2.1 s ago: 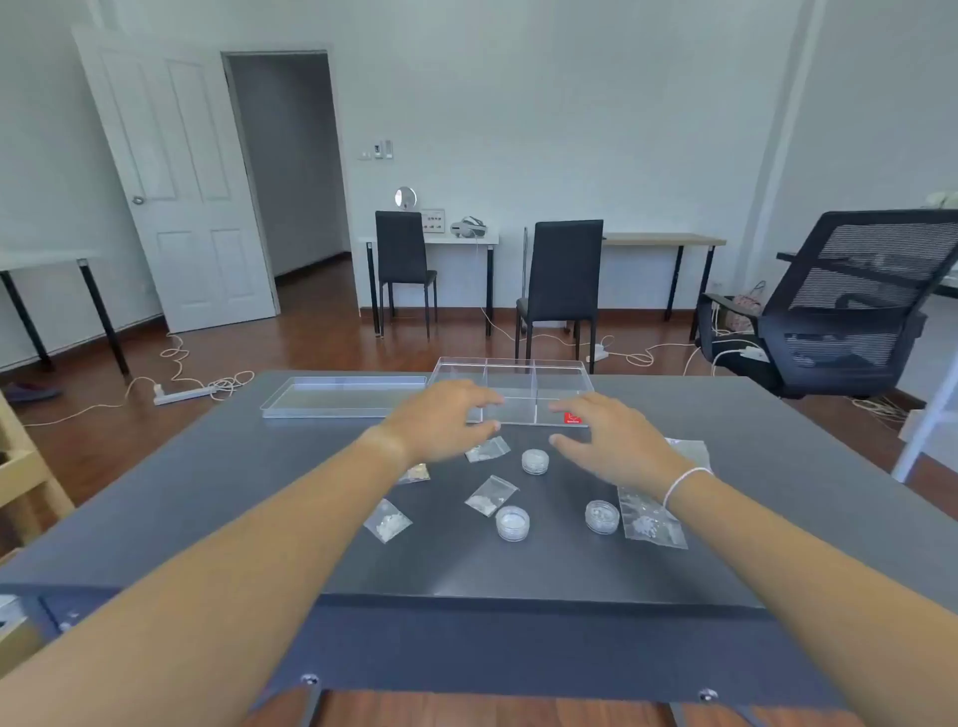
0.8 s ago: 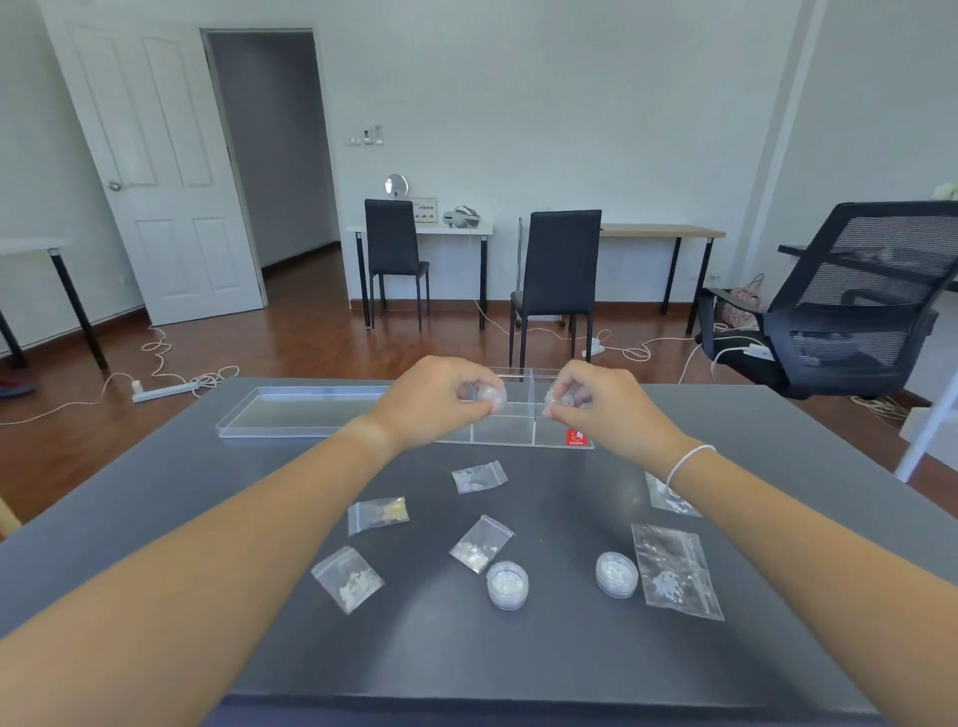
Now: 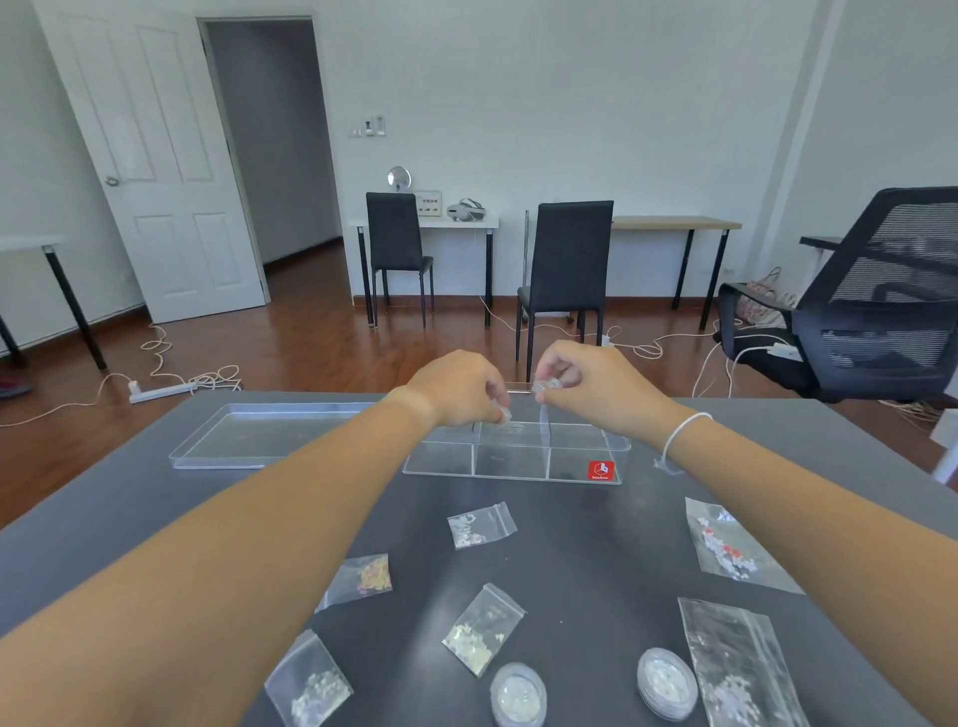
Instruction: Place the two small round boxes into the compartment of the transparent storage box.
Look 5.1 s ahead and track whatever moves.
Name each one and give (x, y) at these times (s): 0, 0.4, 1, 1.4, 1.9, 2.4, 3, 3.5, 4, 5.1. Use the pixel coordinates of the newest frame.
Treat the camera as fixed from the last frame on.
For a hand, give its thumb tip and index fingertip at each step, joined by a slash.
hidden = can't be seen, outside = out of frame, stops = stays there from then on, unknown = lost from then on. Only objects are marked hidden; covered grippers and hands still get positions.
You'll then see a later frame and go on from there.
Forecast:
small round clear jar: (501, 411) (490, 428) stops
small round clear jar: (546, 387) (551, 392) (528, 396) (519, 418) (526, 435) stops
small round clear jar: (518, 697) (518, 697) (518, 697) (518, 697) (518, 697) (518, 697) (518, 697) (519, 681) (487, 416) (491, 456)
small round clear jar: (666, 684) (666, 684) (666, 684) (666, 684) (666, 684) (666, 684) (666, 684) (628, 621) (562, 411) (550, 398)
left hand: (509, 416)/(506, 406) (504, 422)/(504, 416) (457, 406)/(456, 383) (438, 422)/(430, 391) (439, 423)/(428, 392) (434, 443)/(429, 405) outside/(552, 657) (523, 720)/(558, 691) (498, 428)/(511, 409) (506, 431)/(513, 428)
right hand: (533, 393)/(539, 387) (536, 395)/(542, 389) (517, 402)/(513, 394) (513, 420)/(512, 414) (518, 419)/(518, 413) (562, 510)/(563, 503) (628, 722)/(610, 680) (601, 640)/(578, 626) (542, 420)/(537, 416) (539, 400)/(530, 394)

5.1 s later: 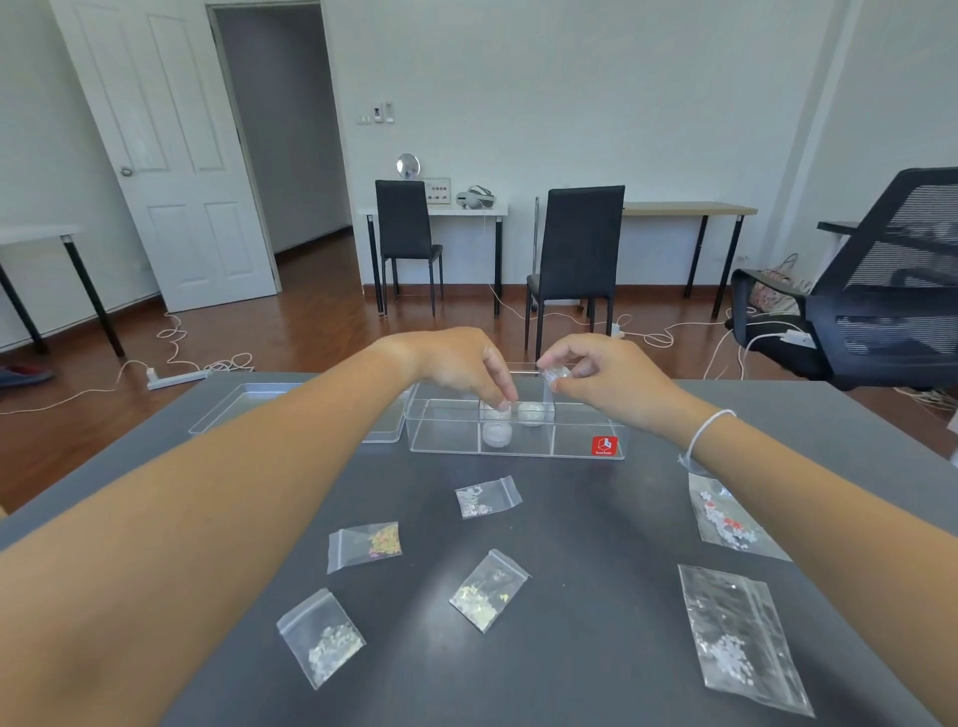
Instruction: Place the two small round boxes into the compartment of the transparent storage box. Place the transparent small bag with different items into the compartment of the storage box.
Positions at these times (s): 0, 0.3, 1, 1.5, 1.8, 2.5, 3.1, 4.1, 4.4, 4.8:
small round clear jar: (555, 376) (541, 386) (528, 414) (528, 418) (529, 430) stops
small bag of orange sequins: (365, 544) (365, 544) (365, 544) (365, 544) (365, 544) (365, 544) (365, 544) (366, 544) (373, 531) (389, 466)
small bag of silver sequins: (488, 496) (488, 496) (488, 496) (488, 496) (488, 496) (488, 496) (488, 496) (474, 495) (472, 498) (467, 458)
left hand: (512, 409)/(519, 405) (473, 395)/(486, 382) (418, 409)/(436, 399) (416, 408)/(436, 402) (417, 409)/(437, 403) (417, 412)/(436, 401) (404, 444)/(420, 422) (362, 560)/(364, 542) (365, 531)/(373, 523) (365, 453)/(391, 452)
right hand: (545, 378)/(536, 371) (529, 388)/(521, 378) (522, 418)/(512, 403) (523, 425)/(507, 414) (520, 425)/(505, 415) (531, 400)/(517, 400) (500, 505)/(486, 508) (481, 492)/(490, 492) (495, 482)/(483, 494) (490, 436)/(483, 444)

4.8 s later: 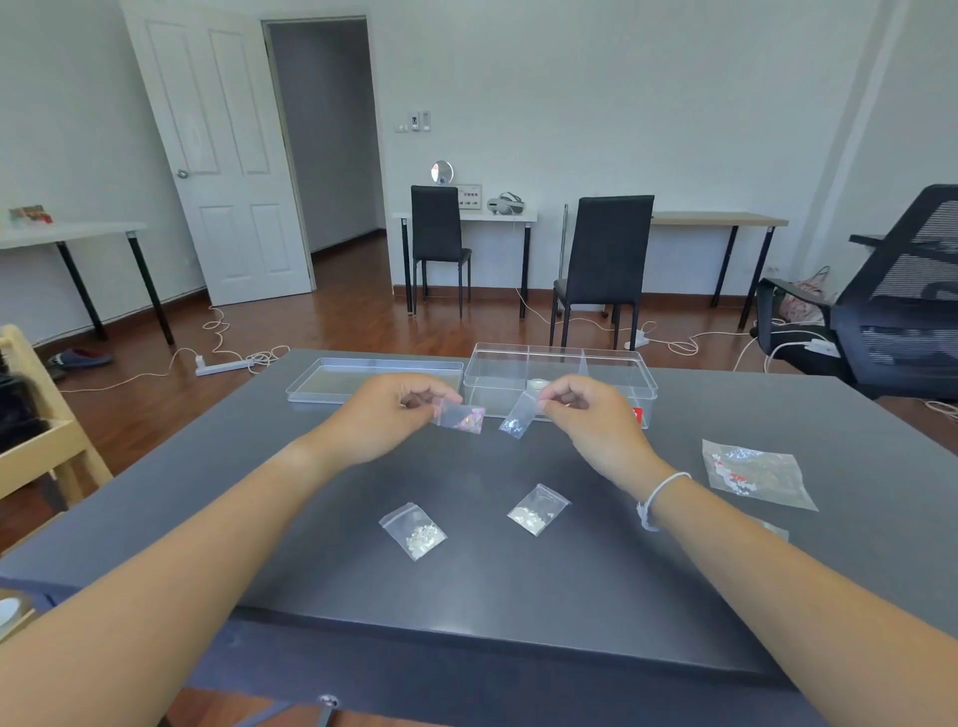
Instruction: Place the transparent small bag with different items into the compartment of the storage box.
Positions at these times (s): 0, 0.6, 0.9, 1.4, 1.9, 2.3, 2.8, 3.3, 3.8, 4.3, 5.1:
small bag of orange sequins: (460, 417) (488, 347) (484, 365) (486, 394) stops
small bag of silver sequins: (521, 414) (533, 342) (531, 337) (531, 349) (526, 349) (512, 360) (507, 379) stops
small bag of pale sequins: (412, 531) (412, 531) (412, 531) (412, 531) (412, 531) (412, 531) (412, 531) (412, 531) (412, 531) (416, 529) (453, 417)
small bag of pale sequins: (537, 508) (537, 508) (537, 508) (537, 508) (537, 508) (537, 508) (537, 508) (537, 508) (537, 508) (535, 507) (542, 452)
left hand: (439, 407)/(463, 404) (472, 335)/(481, 334) (488, 343)/(501, 351) (496, 373)/(507, 370) (473, 365)/(486, 361) (459, 386)/(476, 366) (461, 392)/(474, 363) (461, 399)/(474, 365) (443, 460)/(464, 438) (412, 537)/(433, 509) (450, 421)/(448, 423)
right hand: (539, 398)/(534, 403) (556, 336)/(548, 338) (553, 334)/(545, 334) (553, 341)/(545, 341) (549, 339)/(537, 340) (533, 344)/(515, 348) (532, 356)/(518, 370) (539, 378)/(522, 384) (525, 479)/(526, 471) (525, 522)/(524, 479) (555, 428)/(534, 442)

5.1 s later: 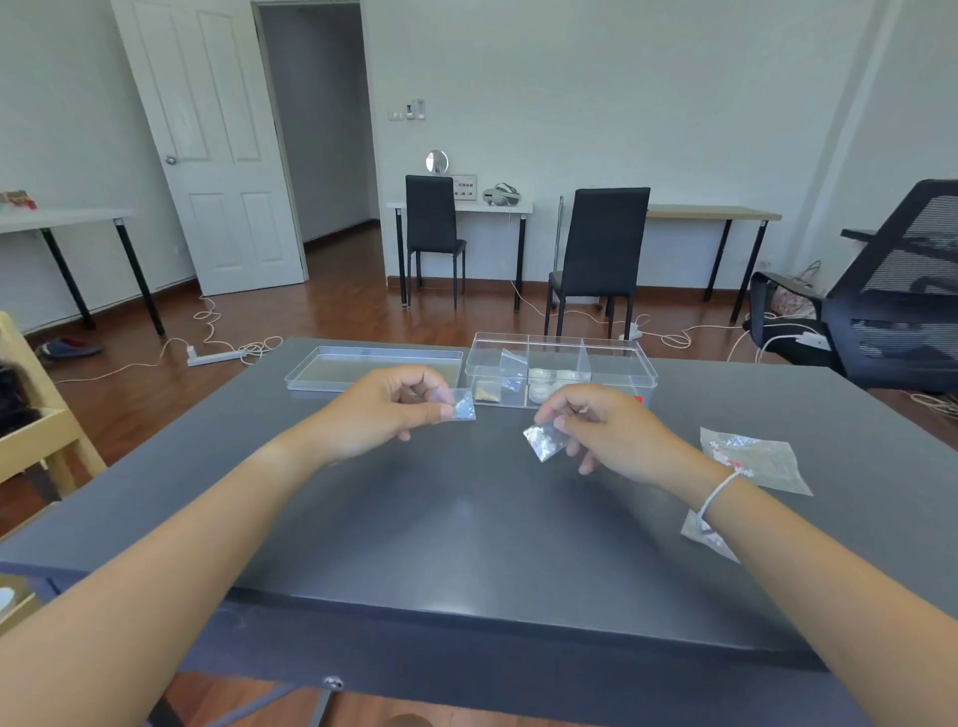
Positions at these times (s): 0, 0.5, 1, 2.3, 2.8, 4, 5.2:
small bag of pale sequins: (457, 405) (481, 340) (475, 339) (485, 385) stops
small bag of pale sequins: (545, 439) (528, 352) (515, 348) (510, 385) stops
left hand: (453, 409)/(452, 410) (463, 331)/(488, 329) (470, 321)/(477, 316) (490, 355)/(508, 355) (481, 357)/(490, 348) (485, 375)/(488, 354) (724, 502)/(725, 481)
right hand: (557, 416)/(537, 429) (535, 338)/(525, 320) (525, 335)/(511, 329) (506, 354)/(499, 361) (517, 350)/(511, 357) (655, 386)/(644, 372) (744, 451)/(732, 438)

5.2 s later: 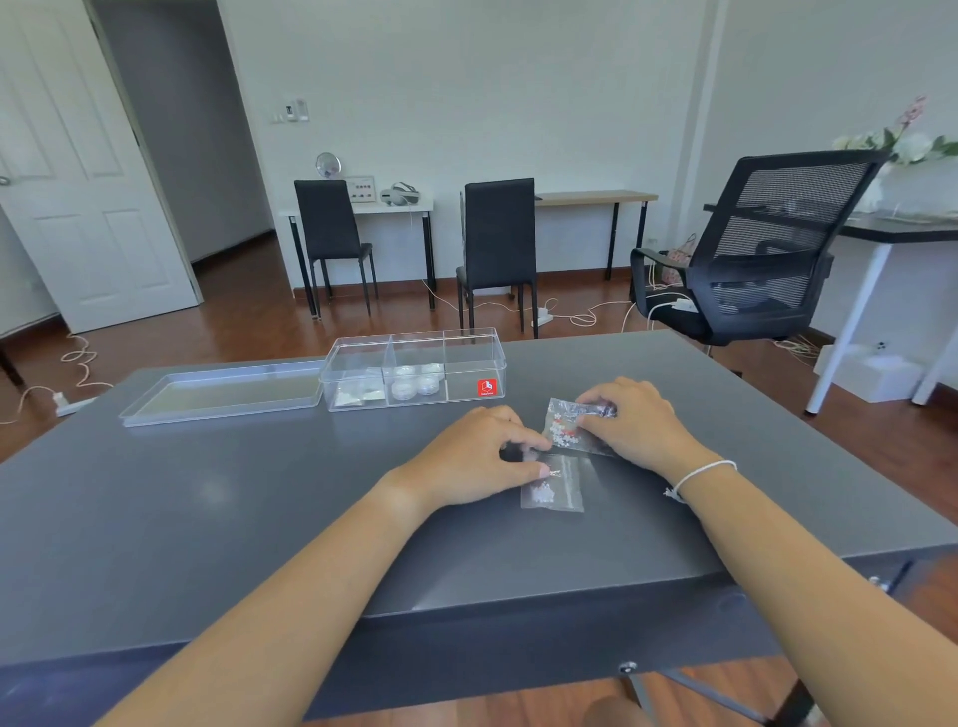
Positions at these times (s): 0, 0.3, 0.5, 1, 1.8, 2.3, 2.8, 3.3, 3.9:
larger bag of white pieces: (552, 483) (526, 480) (506, 471) (465, 349) (468, 359) (466, 380) stops
larger bag of red and white pieces: (579, 427) (577, 424) (570, 414) (558, 364) (509, 319) (494, 327) (469, 345) (469, 366) (470, 367)
left hand: (551, 464)/(557, 445) (522, 452)/(539, 445) (504, 433)/(516, 439) (454, 317)/(460, 315) (457, 331)/(465, 335) (425, 318)/(433, 320) (341, 360)/(340, 344) stops
right hand: (580, 414)/(572, 404) (590, 410)/(577, 415) (579, 396)/(573, 395) (569, 353)/(564, 354) (523, 313)/(526, 310) (509, 316)/(518, 328) (483, 320)/(485, 330) (475, 328)/(480, 335) (481, 333)/(484, 341)

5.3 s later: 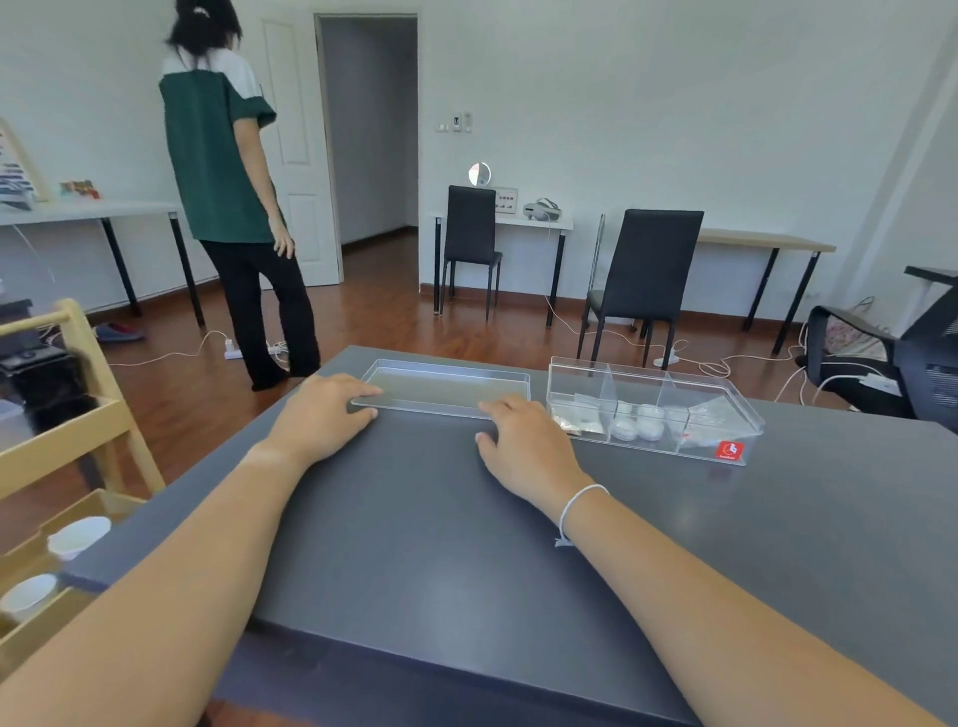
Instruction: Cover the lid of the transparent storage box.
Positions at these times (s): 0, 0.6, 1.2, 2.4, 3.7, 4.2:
transparent storage box lid: (442, 390) (436, 391) (444, 344) (675, 338) (647, 365) (645, 377)
left hand: (371, 408)/(379, 388) (365, 395)/(375, 396) (362, 318)/(375, 297) (595, 339)/(574, 277) (589, 392)/(564, 327) (587, 389)/(567, 349)
right hand: (481, 429)/(480, 400) (511, 423)/(485, 413) (545, 347)/(516, 344) (809, 355)/(807, 331) (740, 406)/(756, 358) (741, 405)/(744, 378)

